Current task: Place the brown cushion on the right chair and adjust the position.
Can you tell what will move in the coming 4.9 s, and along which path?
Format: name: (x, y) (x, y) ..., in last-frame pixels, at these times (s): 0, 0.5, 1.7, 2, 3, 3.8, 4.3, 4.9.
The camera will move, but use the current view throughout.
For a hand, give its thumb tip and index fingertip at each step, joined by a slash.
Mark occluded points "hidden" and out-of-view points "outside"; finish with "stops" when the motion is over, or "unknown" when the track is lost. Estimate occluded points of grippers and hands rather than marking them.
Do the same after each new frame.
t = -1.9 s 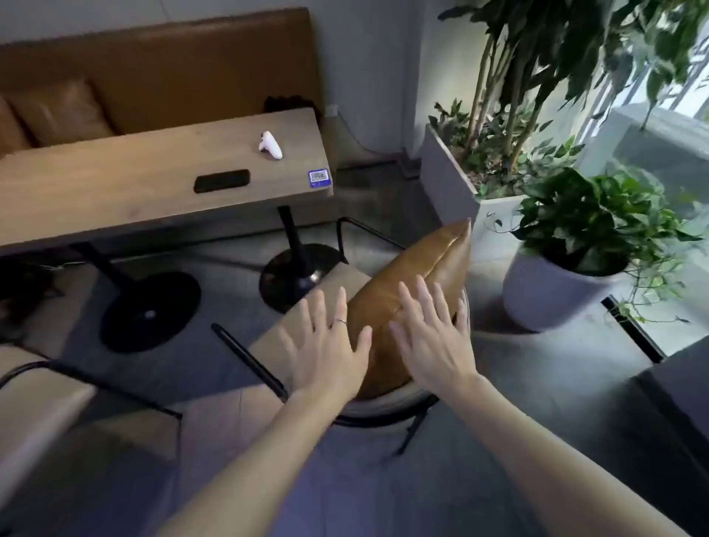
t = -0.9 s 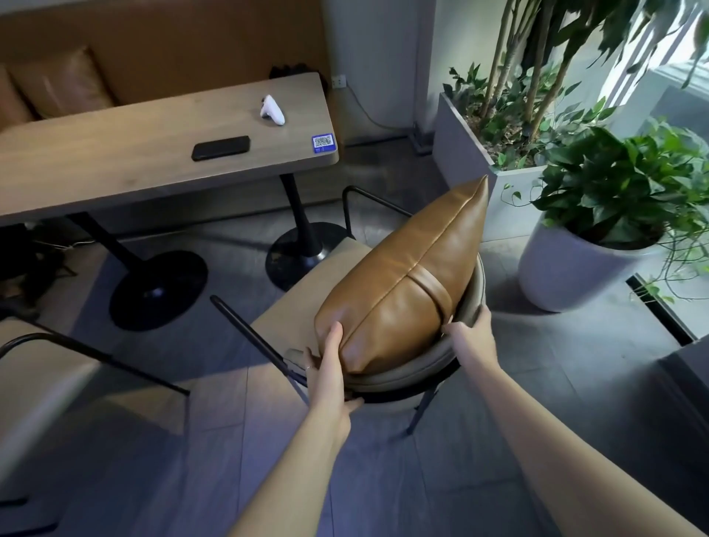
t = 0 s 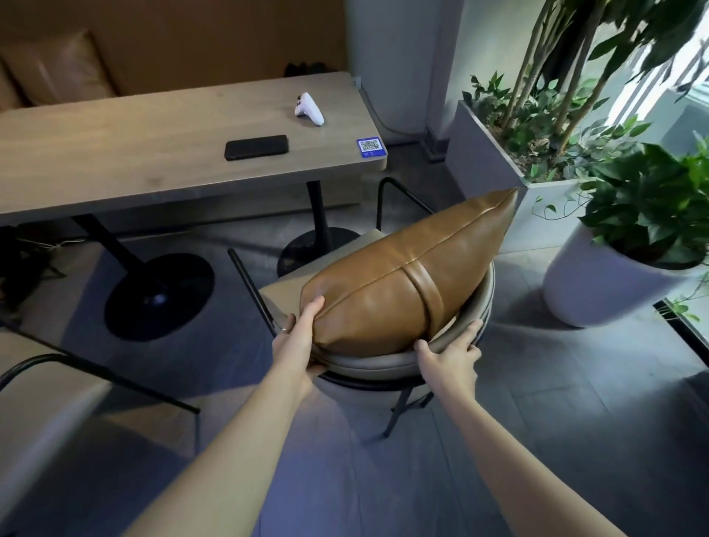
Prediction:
brown leather cushion: (401, 281) (351, 266) (303, 253) (301, 250) (270, 267) (266, 270) (263, 271) (274, 274)
beige chair with black metal frame: (366, 323) (332, 306) (304, 299) (302, 297) (305, 314) (298, 319) (294, 320) (303, 320)
left hand: (328, 291)/(304, 314) (261, 255)/(250, 273) (321, 293)/(302, 227) (317, 285)/(304, 227) (385, 247)/(354, 193) (381, 250)/(352, 201) (375, 252)/(348, 203) (352, 257)/(338, 208)
right hand: (423, 340)/(482, 320) (327, 316)/(399, 310) (309, 309)/(354, 309) (306, 301)/(350, 303) (358, 287)/(402, 276) (357, 293)/(404, 278) (349, 292)/(399, 277) (355, 290)/(391, 286)

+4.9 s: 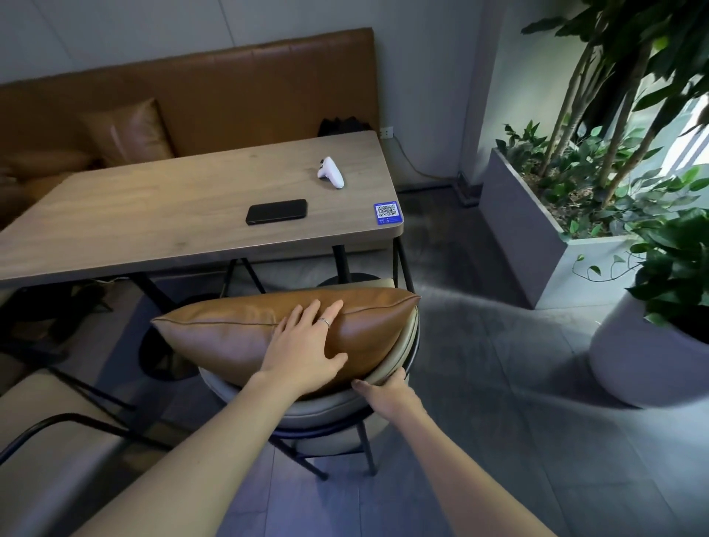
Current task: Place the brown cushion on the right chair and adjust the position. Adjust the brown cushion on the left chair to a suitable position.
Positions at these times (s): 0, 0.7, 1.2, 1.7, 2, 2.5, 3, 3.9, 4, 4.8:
brown leather cushion: (286, 335) (339, 310) stops
beige chair with black metal frame: (314, 382) (333, 354) stops
beige chair with black metal frame: (55, 437) (55, 437) (55, 437) (55, 437) (55, 437) (55, 437) outside outside (13, 494) (34, 460)
left hand: (348, 349)/(337, 294) outside unknown
right hand: (352, 380)/(396, 370) outside unknown

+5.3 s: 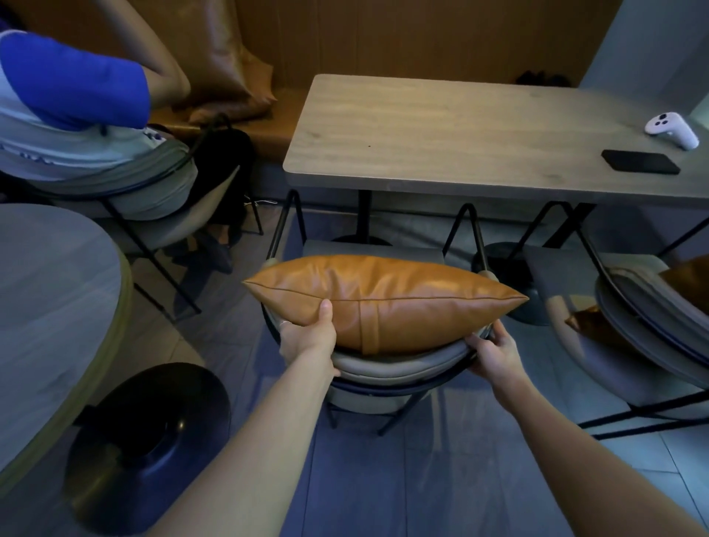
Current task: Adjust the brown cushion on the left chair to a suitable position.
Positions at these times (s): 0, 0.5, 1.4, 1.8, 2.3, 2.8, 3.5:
brown leather cushion: (382, 302) (387, 302) (399, 303) (398, 304) (400, 304) stops
left hand: (329, 302)/(295, 322) (322, 292)/(279, 300) (291, 283)/(285, 295) (292, 286)/(285, 298) (295, 286)/(286, 296) (300, 288)/(293, 300) (300, 286)/(295, 295)
right hand: (463, 333)/(470, 309) (365, 348)/(433, 365) (343, 344)/(405, 372) (344, 351)/(408, 373) (347, 351)/(403, 371) (352, 350)/(412, 370) (353, 352)/(410, 372)

